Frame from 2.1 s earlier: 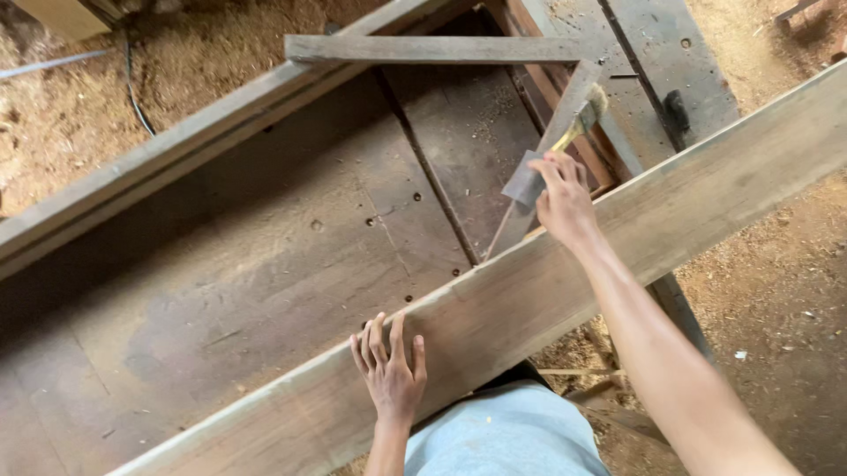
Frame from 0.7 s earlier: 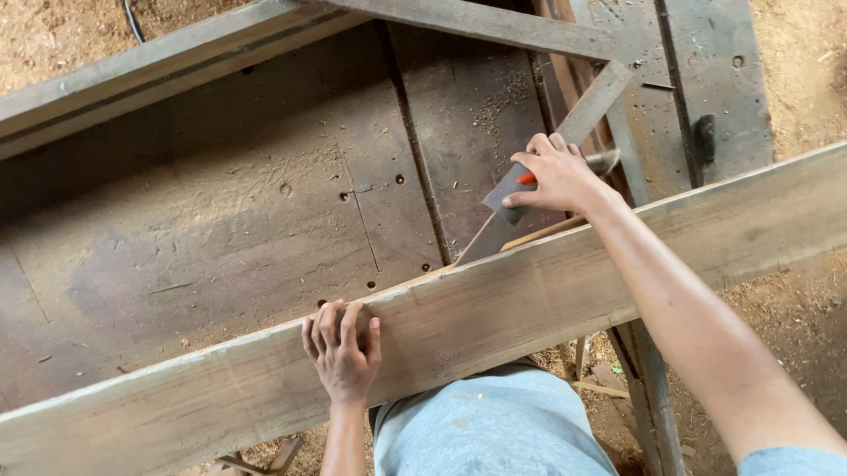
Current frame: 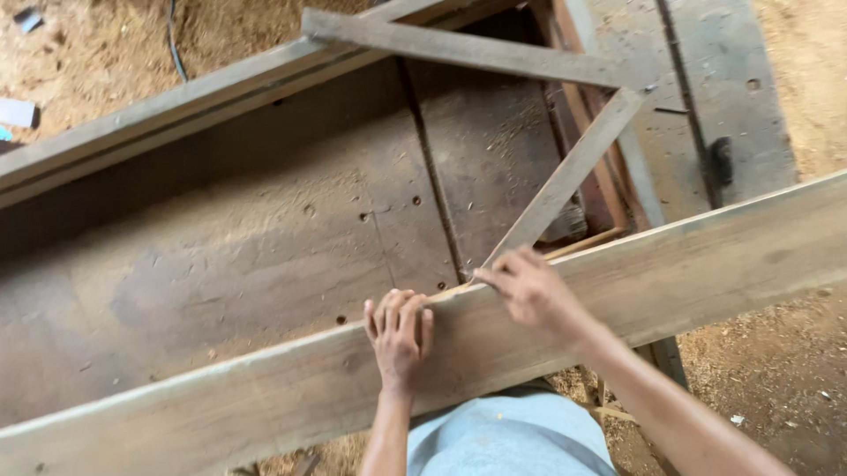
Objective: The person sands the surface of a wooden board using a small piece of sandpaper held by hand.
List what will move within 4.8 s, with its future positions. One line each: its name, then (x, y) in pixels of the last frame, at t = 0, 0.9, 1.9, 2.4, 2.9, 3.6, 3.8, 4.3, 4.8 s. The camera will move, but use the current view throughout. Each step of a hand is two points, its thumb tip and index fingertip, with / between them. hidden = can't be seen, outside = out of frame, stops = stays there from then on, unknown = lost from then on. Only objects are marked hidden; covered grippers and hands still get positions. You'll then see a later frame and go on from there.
small dark piece of sandpaper: (479, 276) (416, 281) (425, 286) (462, 281) (473, 299) (464, 282) (433, 294) (505, 273) (430, 303)
left hand: (427, 307)/(420, 294) (366, 314)/(362, 294) (361, 318)/(359, 297) (398, 326)/(390, 299) (395, 341)/(384, 319) (387, 317)/(381, 295) (384, 316)/(376, 295) stops
right hand: (494, 284)/(472, 268) (409, 299)/(416, 294) (415, 297)/(414, 275) (456, 289)/(449, 267) (461, 319)/(454, 297) (450, 309)/(449, 297) (433, 311)/(435, 305) (468, 298)/(465, 302) (445, 302)/(440, 296)

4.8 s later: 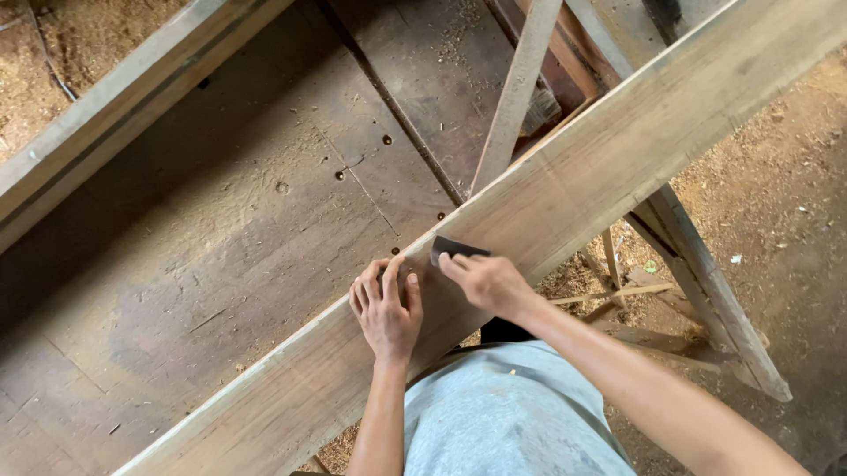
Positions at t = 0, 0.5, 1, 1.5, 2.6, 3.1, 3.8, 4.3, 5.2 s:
small dark piece of sandpaper: (455, 250) (495, 205) (460, 254) (480, 199) (462, 250) (486, 259) (521, 224) (478, 234) (387, 279)
left hand: (412, 276)/(397, 257) (418, 278)/(405, 254) (421, 276)/(407, 252) (418, 274)/(406, 252) (426, 282)/(420, 261) (422, 281)/(417, 261) (431, 283)/(427, 265) (402, 299)/(398, 292) (352, 312)/(347, 297)
right hand: (470, 242)/(461, 240) (484, 230)/(480, 249) (463, 260)/(459, 249) (471, 226)/(468, 221) (468, 256)/(462, 246) (476, 279)/(474, 277) (506, 250)/(505, 249) (470, 253)/(470, 251) (390, 297)/(386, 285)

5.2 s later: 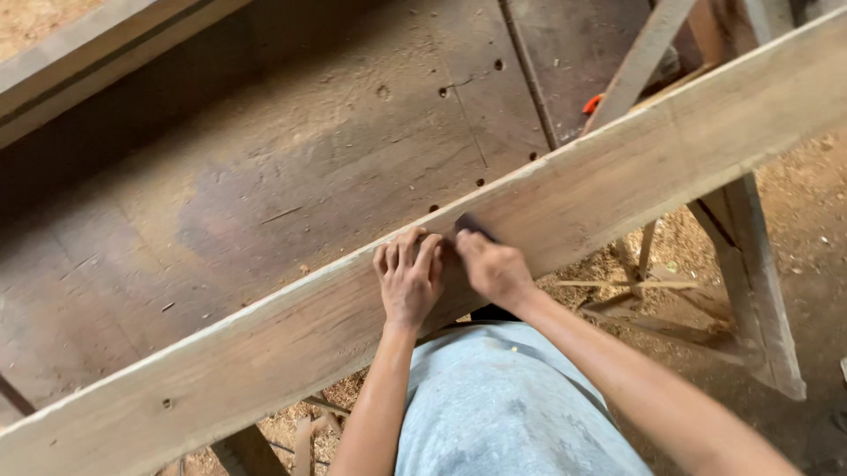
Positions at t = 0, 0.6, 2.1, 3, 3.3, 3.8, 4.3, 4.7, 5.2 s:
small dark piece of sandpaper: (471, 227) (531, 199) (613, 214) (601, 239) (589, 244) (570, 256) (522, 271) (500, 290) (491, 269)
left hand: (437, 253)/(436, 237) (472, 250)/(469, 235) (498, 260)/(483, 246) (503, 259)/(490, 246) (496, 264)/(492, 247) (473, 261)/(479, 246) (464, 255)/(473, 241) stops
right hand: (472, 245)/(468, 234) (521, 220)/(520, 229) (599, 238)/(592, 237) (589, 252)/(589, 251) (573, 258)/(576, 254) (563, 260)/(564, 254) (515, 273)/(518, 267) (489, 301)/(495, 289) (496, 273)/(495, 264)

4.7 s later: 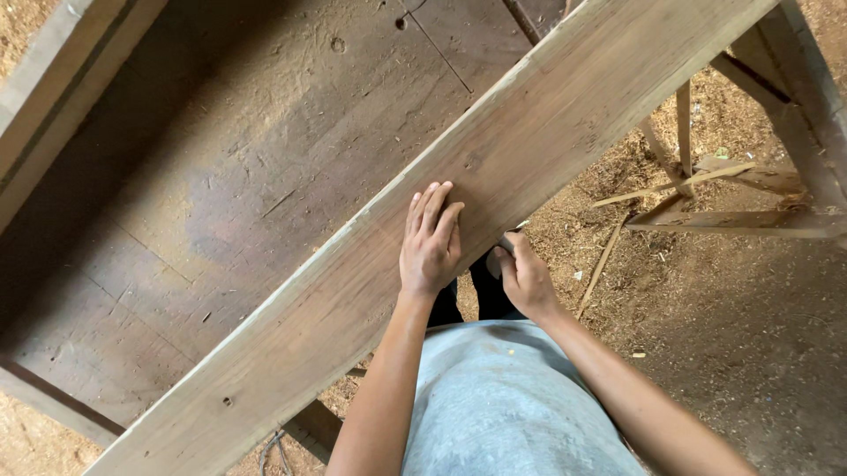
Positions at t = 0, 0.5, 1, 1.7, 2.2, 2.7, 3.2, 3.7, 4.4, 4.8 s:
small dark piece of sandpaper: (504, 247) (490, 227) (537, 201) (513, 229) (436, 267) (460, 251) (468, 219) (456, 234) (462, 208) (465, 189)
left hand: (455, 222)/(458, 206) (449, 222)/(456, 207) (440, 232)/(440, 217) (396, 277)/(390, 265) (393, 288)/(388, 269) (383, 291)/(383, 274) (396, 284)/(389, 263) (419, 258)/(405, 239) (419, 251)/(407, 236) (415, 253)/(404, 236)
right hand: (494, 260)/(498, 248) (496, 230)/(494, 221) (515, 227)/(519, 222) (495, 250)/(498, 241) (430, 275)/(433, 266) (444, 267)/(449, 259) (458, 239)/(453, 244) (461, 232)/(455, 231) (472, 208)/(470, 210) (472, 188)/(474, 200)

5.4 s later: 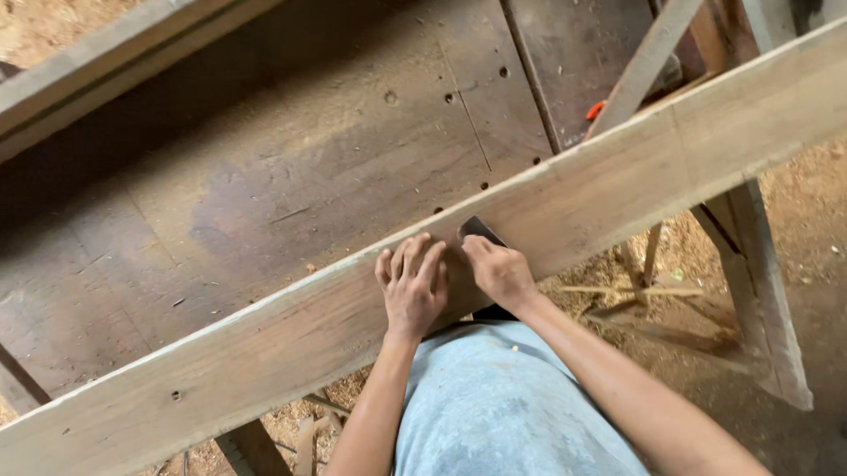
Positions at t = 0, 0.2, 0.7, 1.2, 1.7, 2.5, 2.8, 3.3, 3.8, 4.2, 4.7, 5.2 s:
small dark piece of sandpaper: (478, 231) (539, 193) (550, 167) (511, 195) (468, 192) (431, 210) (385, 244) (373, 249) (403, 231) (399, 236) (387, 244) (431, 216)
left hand: (443, 268)/(440, 248) (455, 260)/(451, 241) (471, 249)/(465, 231) (472, 263)/(466, 244) (400, 289)/(394, 275) (376, 287)/(371, 274) (376, 288)/(373, 268) (365, 285)/(357, 274) (364, 278)/(356, 271) (358, 279)/(350, 272) stops
right hand: (484, 238)/(480, 237) (511, 219)/(506, 221) (539, 184)/(537, 195) (521, 188)/(519, 196) (464, 212)/(462, 203) (421, 227)/(411, 210) (389, 261)/(383, 245) (376, 252)/(370, 217) (381, 247)/(376, 224) (370, 259)/(375, 219) (373, 270)/(378, 221) (402, 243)/(409, 200)

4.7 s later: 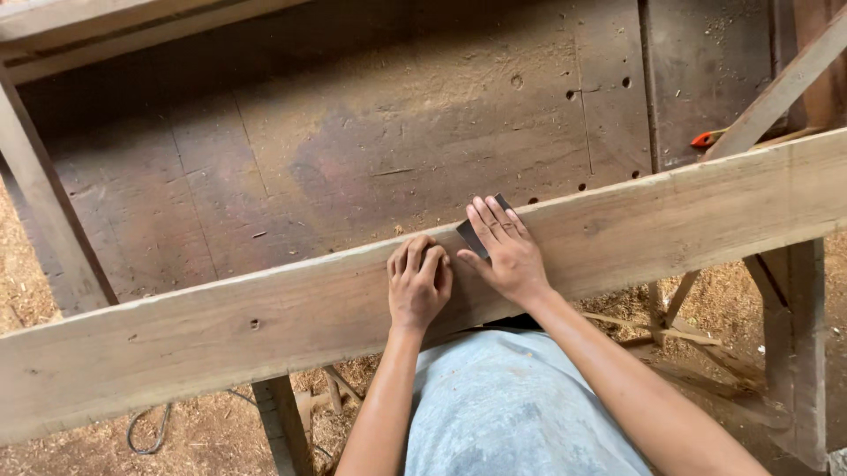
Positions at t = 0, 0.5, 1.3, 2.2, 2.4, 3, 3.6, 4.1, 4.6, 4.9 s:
small dark piece of sandpaper: (484, 229) (536, 211) (541, 208) (549, 227) (545, 225) (502, 243) (515, 264) (506, 260) (548, 222) (548, 218)
left hand: (444, 258)/(440, 250) (445, 258)/(441, 253) (445, 259)/(443, 251) (447, 258)/(444, 251) (446, 258)/(443, 251) (445, 258)/(444, 252) (462, 258)/(460, 250) (458, 266)/(459, 254) (455, 268)/(457, 259) (453, 270)/(456, 260)
right hand: (467, 251)/(478, 206) (500, 231)/(513, 192) (511, 228)/(525, 193) (529, 246)/(558, 213) (514, 242)/(552, 224) (492, 259)/(513, 234) (520, 254)/(520, 231) (522, 277)/(514, 259) (515, 228)/(518, 239) (519, 239)/(518, 240)

